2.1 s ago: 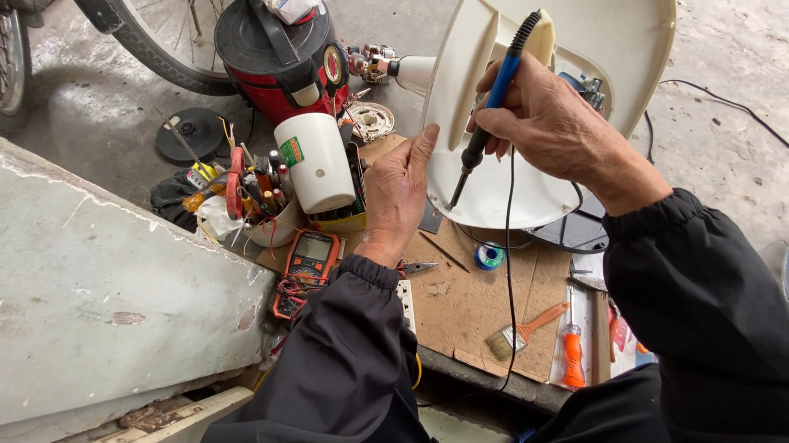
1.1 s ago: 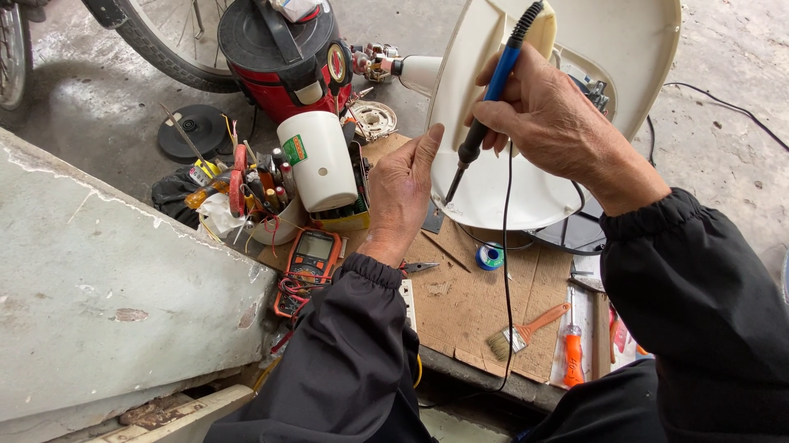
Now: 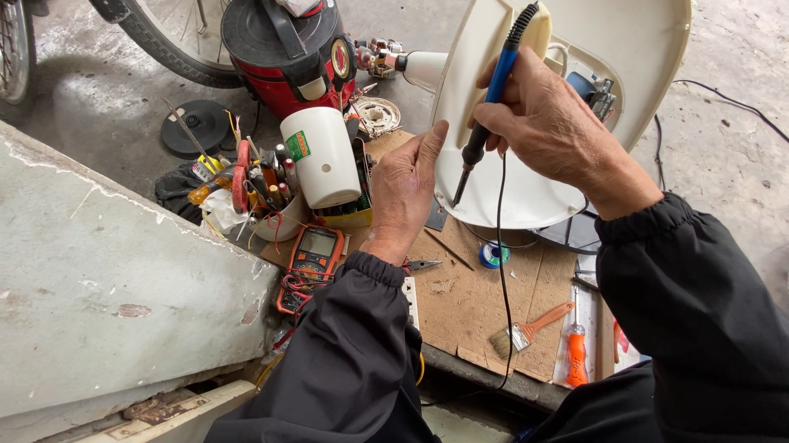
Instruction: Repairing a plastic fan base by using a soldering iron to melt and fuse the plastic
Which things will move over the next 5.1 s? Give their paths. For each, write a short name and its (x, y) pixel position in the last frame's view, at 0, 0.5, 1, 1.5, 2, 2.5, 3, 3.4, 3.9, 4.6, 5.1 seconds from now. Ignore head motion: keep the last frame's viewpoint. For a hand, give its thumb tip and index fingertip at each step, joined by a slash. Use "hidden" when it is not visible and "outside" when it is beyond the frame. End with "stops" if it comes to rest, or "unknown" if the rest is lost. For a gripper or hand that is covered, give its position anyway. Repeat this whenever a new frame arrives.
blue and black soldering iron: (489, 106) (556, 121) (543, 262) (544, 271) (547, 274) (550, 273) (585, 261) (562, 271) (557, 272) (560, 267) (564, 266)
white plastic fan base: (571, 68) (560, 70) (567, 93) (570, 97) (570, 98) (569, 99) stops
left hand: (444, 129)/(439, 165) (440, 130)/(439, 163) (450, 125)/(426, 172) (458, 123)/(431, 172) (459, 124)/(433, 172) (458, 125)/(432, 172) stops
right hand: (479, 109)/(488, 94) (550, 106)/(570, 96) (553, 275)/(552, 259) (551, 282)/(545, 262) (555, 282)/(551, 264) (554, 280)/(550, 262) (589, 262)/(583, 255) (565, 274)/(560, 259) (563, 275)/(556, 261) (565, 268)/(555, 256) (571, 270)/(568, 262)

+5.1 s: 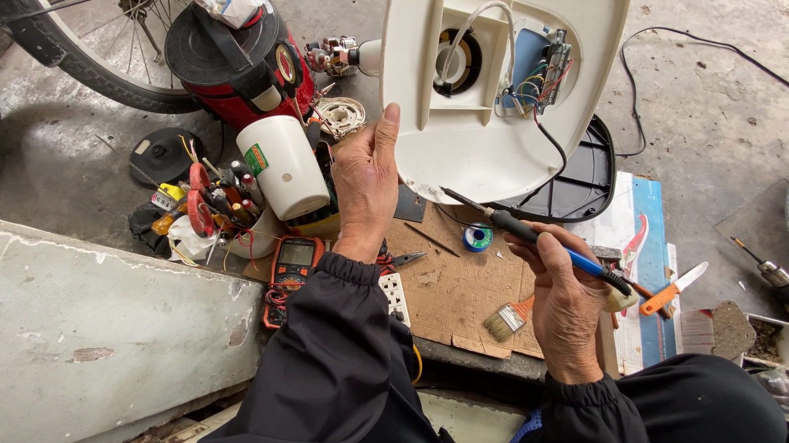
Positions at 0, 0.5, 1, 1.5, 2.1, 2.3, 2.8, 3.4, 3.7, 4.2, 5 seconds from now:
blue and black soldering iron: (535, 236) (532, 238) (532, 233) (544, 227) (519, 202) (516, 195) (522, 185) (517, 179) (517, 180) (516, 180) (526, 181)
left hand: (393, 112)/(377, 163) (394, 110)/(378, 162) (389, 112)/(398, 146) (386, 111)/(397, 147) (378, 115)/(390, 149) (379, 115)/(390, 146) (377, 115)/(391, 141) (379, 114)/(393, 140) (378, 116)/(393, 143) (378, 114)/(393, 140) (385, 112)/(377, 160)
right hand: (542, 239)/(538, 232) (540, 239)/(537, 231) (543, 232)/(537, 221) (556, 231)/(556, 218) (539, 209)/(538, 192) (535, 200)/(537, 185) (540, 188)/(545, 173) (536, 181)/(542, 167) (535, 183)/(542, 169) (534, 181)/(540, 167) (544, 184)/(553, 170)

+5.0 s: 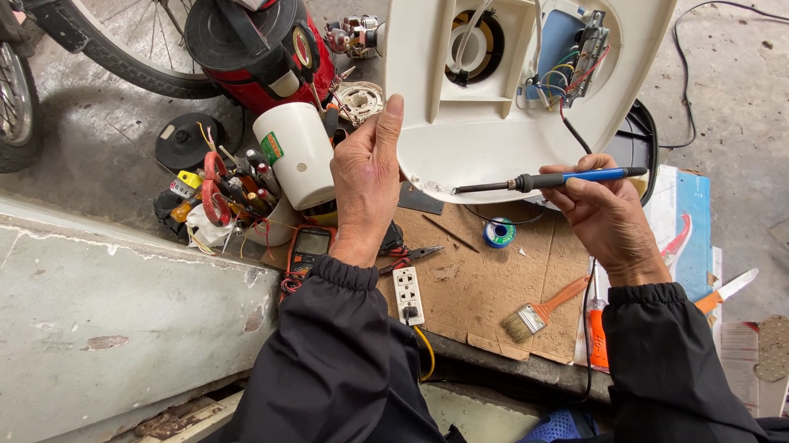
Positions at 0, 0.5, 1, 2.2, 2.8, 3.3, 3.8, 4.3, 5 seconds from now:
blue and black soldering iron: (551, 181) (541, 177) (553, 182) (540, 193) (537, 192) (534, 189) (530, 187) (529, 183) (547, 196)
left hand: (397, 106)/(387, 157) (398, 105)/(385, 158) (397, 106)/(385, 159) (396, 108)/(410, 132) stops
right hand: (571, 185)/(582, 169) (560, 180)/(572, 166) (571, 188)/(583, 172) (560, 200)/(569, 187) (557, 195)/(564, 185) (557, 180)/(553, 186) (552, 178)/(549, 184) (550, 172)/(545, 178) (568, 201)/(573, 189)

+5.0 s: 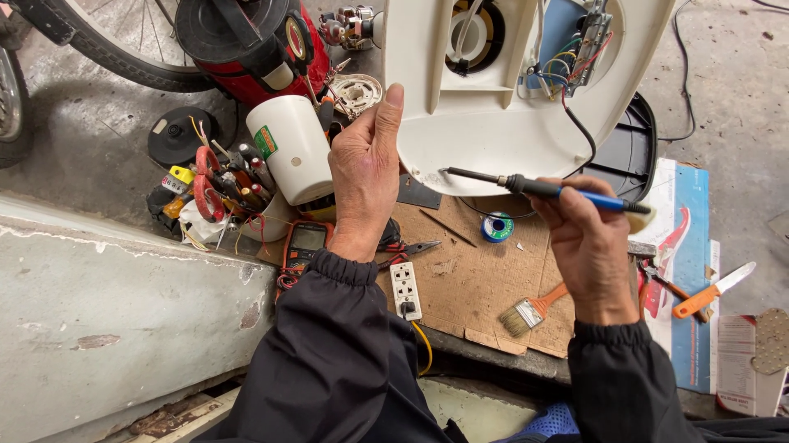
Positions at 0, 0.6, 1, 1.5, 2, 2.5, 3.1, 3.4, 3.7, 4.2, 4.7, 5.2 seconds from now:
blue and black soldering iron: (546, 190) (535, 223) (537, 211) (543, 183) (552, 174) (549, 173) (546, 173) (562, 169) (548, 168) (561, 133) (514, 76) (504, 82)
left hand: (395, 100)/(409, 121) (396, 101)/(410, 127) (397, 99)/(411, 124) (399, 99)/(412, 117) (404, 94)/(393, 145) (403, 93)/(389, 146) (404, 94)/(393, 145) (403, 93)/(393, 145) (405, 93)/(392, 146) (403, 93)/(385, 146) stops
right hand: (567, 195)/(573, 183) (551, 233)/(553, 225) (556, 219)/(561, 206) (564, 190)/(574, 173) (571, 178)/(584, 167) (566, 177)/(577, 164) (566, 174)/(576, 162) (582, 172)/(593, 158) (567, 171)/(577, 157) (569, 122)/(586, 106) (513, 60)/(528, 44) (489, 74)/(504, 63)

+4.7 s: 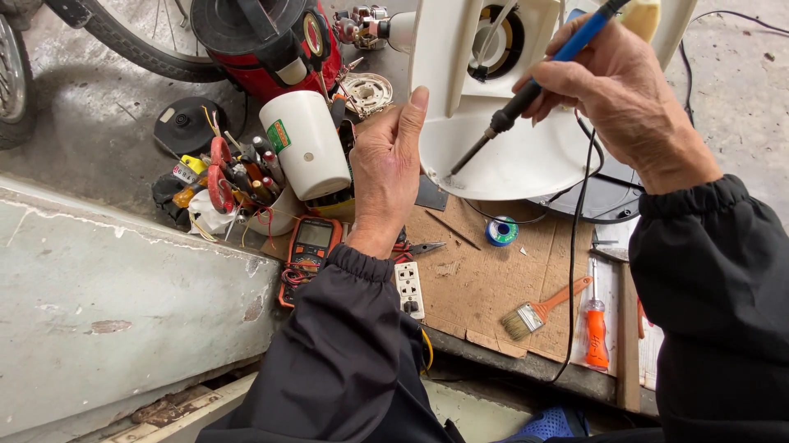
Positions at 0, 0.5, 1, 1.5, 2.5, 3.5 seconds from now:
blue and black soldering iron: (535, 84) (526, 89) (521, 92) (504, 89) (475, 77) (526, 215)
white plastic fan base: (545, 46) (543, 47) (543, 40) (540, 37) (537, 29) (547, 55)
left hand: (421, 95)/(400, 152) (418, 99)/(403, 151) (416, 102)/(423, 138) (415, 102)/(433, 120) (415, 103)/(425, 139) (410, 103)/(420, 135)
right hand: (535, 69)/(550, 54) (512, 81)/(527, 71) (510, 87)/(524, 69) (490, 82)/(500, 72) (460, 66)/(476, 50) (549, 212)/(550, 220)

